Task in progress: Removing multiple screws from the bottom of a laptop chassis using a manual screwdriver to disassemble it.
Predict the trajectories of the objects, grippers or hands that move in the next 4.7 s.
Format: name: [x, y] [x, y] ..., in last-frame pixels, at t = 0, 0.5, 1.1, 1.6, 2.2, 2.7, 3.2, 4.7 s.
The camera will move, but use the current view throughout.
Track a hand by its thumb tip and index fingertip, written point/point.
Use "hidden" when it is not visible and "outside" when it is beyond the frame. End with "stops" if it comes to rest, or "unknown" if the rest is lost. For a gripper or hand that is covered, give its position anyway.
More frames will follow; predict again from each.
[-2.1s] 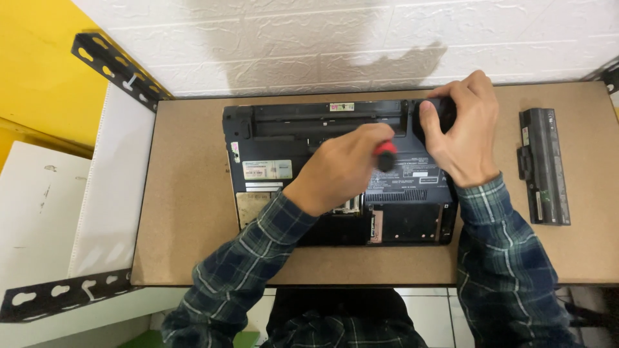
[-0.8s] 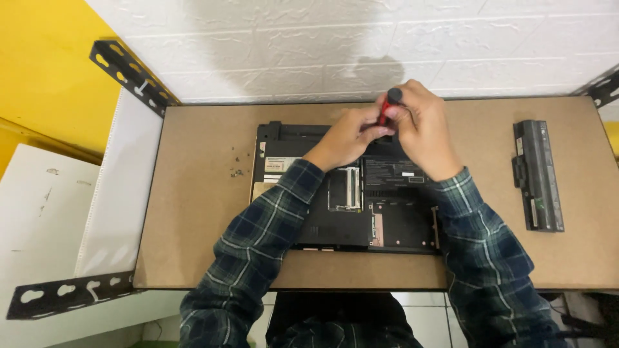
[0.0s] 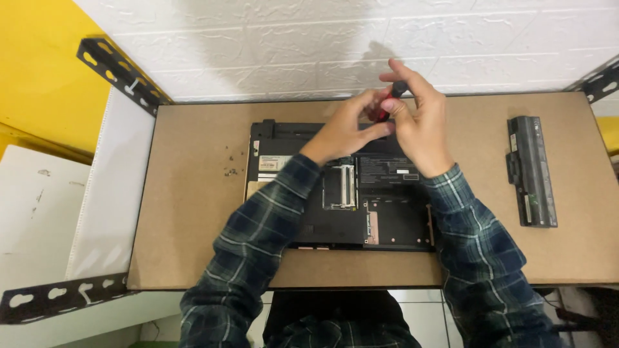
red and black screwdriver: [386, 110] [390, 110] [389, 110] [389, 109] [385, 112] [390, 110] [390, 109] [399, 108]
left hand: [394, 127]/[394, 94] [398, 131]/[407, 100] [391, 121]/[394, 110] [393, 125]/[394, 119] [396, 128]/[382, 114] [401, 139]/[397, 103] [392, 133]/[402, 117] [382, 130]/[387, 112]
right hand: [390, 101]/[389, 63] [389, 97]/[384, 67] [397, 95]/[381, 79] [391, 102]/[383, 70] [386, 101]/[386, 72] [389, 99]/[386, 74] [407, 105]/[391, 64] [410, 93]/[403, 64]

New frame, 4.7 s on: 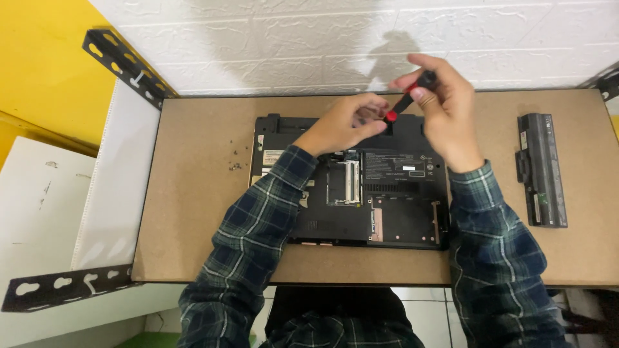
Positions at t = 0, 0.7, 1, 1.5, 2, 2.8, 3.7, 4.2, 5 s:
red and black screwdriver: [403, 102] [431, 85] [461, 75] [468, 75] [464, 77] [452, 83] [403, 104] [266, 72] [185, 79]
black laptop with pink trim: [350, 182] [350, 182] [350, 182] [350, 182] [350, 182] [350, 182] [350, 182] [350, 182] [352, 146]
left hand: [385, 126]/[391, 107] [378, 116]/[384, 111] [381, 142]/[379, 141] [379, 138]/[367, 147] [367, 130]/[357, 134] [233, 124]/[239, 122] [248, 129]/[249, 114] [255, 98]/[273, 100] [200, 105]/[214, 101]
right hand: [415, 88]/[408, 57] [463, 62]/[466, 42] [502, 51]/[509, 29] [507, 51]/[517, 29] [499, 51]/[508, 31] [484, 55]/[492, 35] [421, 81]/[427, 64] [403, 103]/[427, 81] [469, 104]/[508, 79]

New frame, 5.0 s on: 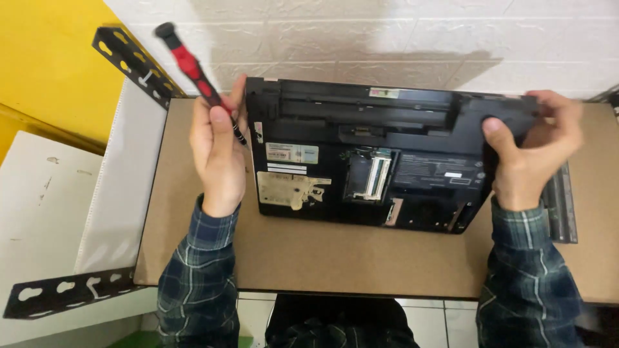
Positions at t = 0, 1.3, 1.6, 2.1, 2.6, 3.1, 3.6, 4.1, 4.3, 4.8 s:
red and black screwdriver: [203, 85] [360, 175] [382, 180] [379, 126] [369, 100] [358, 115] [361, 117] [364, 110] [362, 111] [357, 109]
black laptop with pink trim: [372, 159] [389, 168] [396, 167] [401, 167] [374, 190] [363, 203] stops
left hand: [218, 112]/[231, 108] [389, 150]/[387, 141] [399, 151]/[398, 148] [410, 119]/[405, 108] [387, 112]/[369, 108] [367, 129]/[358, 124] [368, 133]/[363, 120] [375, 122]/[370, 114] [376, 125]/[362, 114] [373, 126]/[359, 108]
right hand: [490, 118]/[530, 95] [528, 141]/[561, 115] [529, 142]/[561, 114] [522, 127]/[549, 108] [447, 128]/[462, 119] [434, 137]/[442, 137] [350, 122]/[359, 92] [370, 88]/[356, 88] [351, 99]/[358, 90] [345, 109]/[356, 96]

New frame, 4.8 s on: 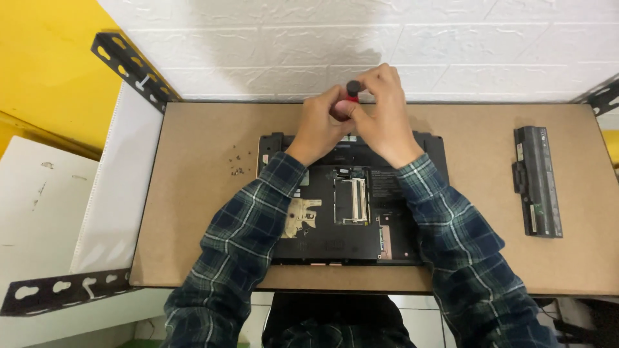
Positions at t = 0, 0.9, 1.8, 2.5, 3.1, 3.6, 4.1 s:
red and black screwdriver: [349, 106] [354, 109] [355, 105] [359, 106] [360, 103] [378, 95] [391, 78]
left hand: [365, 122]/[351, 105] [370, 121]/[367, 96] [365, 119]/[358, 112] [356, 120]/[366, 116] [365, 120]/[367, 114] [354, 128]/[365, 114] [328, 118]/[334, 119]
right hand: [337, 106]/[348, 94] [355, 94]/[350, 54] [359, 96]/[346, 64] [362, 96]/[350, 61] [363, 99]/[345, 70] [382, 84]/[376, 55] [402, 66]/[408, 36]

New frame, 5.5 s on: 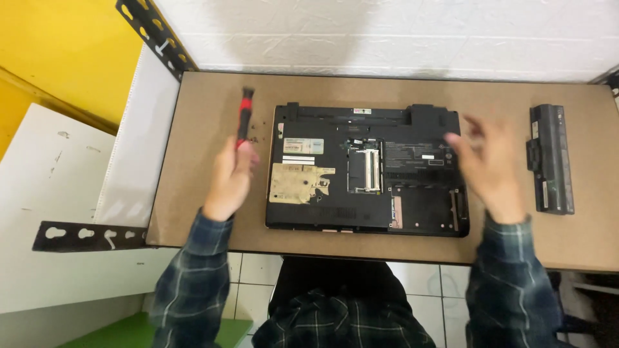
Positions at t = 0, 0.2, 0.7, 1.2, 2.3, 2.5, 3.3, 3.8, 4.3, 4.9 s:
red and black screwdriver: [243, 129] [252, 162] [250, 160] [227, 160] [284, 152] [286, 152] [235, 156] [256, 150] [317, 172] [330, 208]
black laptop with pink trim: [367, 168] [367, 168] [366, 171] [392, 170] [408, 157] [409, 156] [364, 166] stops
left hand: [245, 143]/[254, 152] [251, 176]/[255, 158] [251, 171]/[267, 182] [237, 200]/[257, 209] [324, 241]/[299, 223] [333, 244]/[301, 221] [273, 194]/[248, 183] [289, 176]/[277, 158] [338, 224]/[312, 193] [337, 234]/[317, 208]
right hand: [448, 136]/[462, 115] [436, 175]/[446, 171] [425, 161]/[441, 162] [458, 157]/[463, 186] [466, 155]/[462, 183] [467, 157]/[456, 179] [441, 170]/[450, 160] [433, 175]/[449, 160] [417, 212]/[460, 160] [447, 205]/[455, 184]

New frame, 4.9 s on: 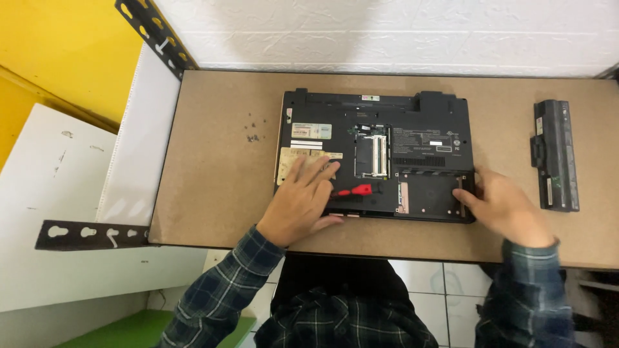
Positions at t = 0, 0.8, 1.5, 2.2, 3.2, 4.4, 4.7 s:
red and black screwdriver: [337, 194] [280, 152] [260, 147] [275, 146] [276, 138] [245, 150] [245, 150]
left hand: [344, 221]/[324, 194] [298, 176]/[279, 155] [291, 177]/[270, 171] [298, 174]/[277, 167] [300, 167]/[281, 164] [298, 166]/[280, 164] [295, 158]/[277, 159]
right hand: [455, 192]/[462, 171] [456, 189]/[467, 186] [463, 187]/[461, 183] [461, 188]/[476, 204] [470, 180]/[482, 190] [463, 178]/[469, 185] [461, 174]/[476, 184]

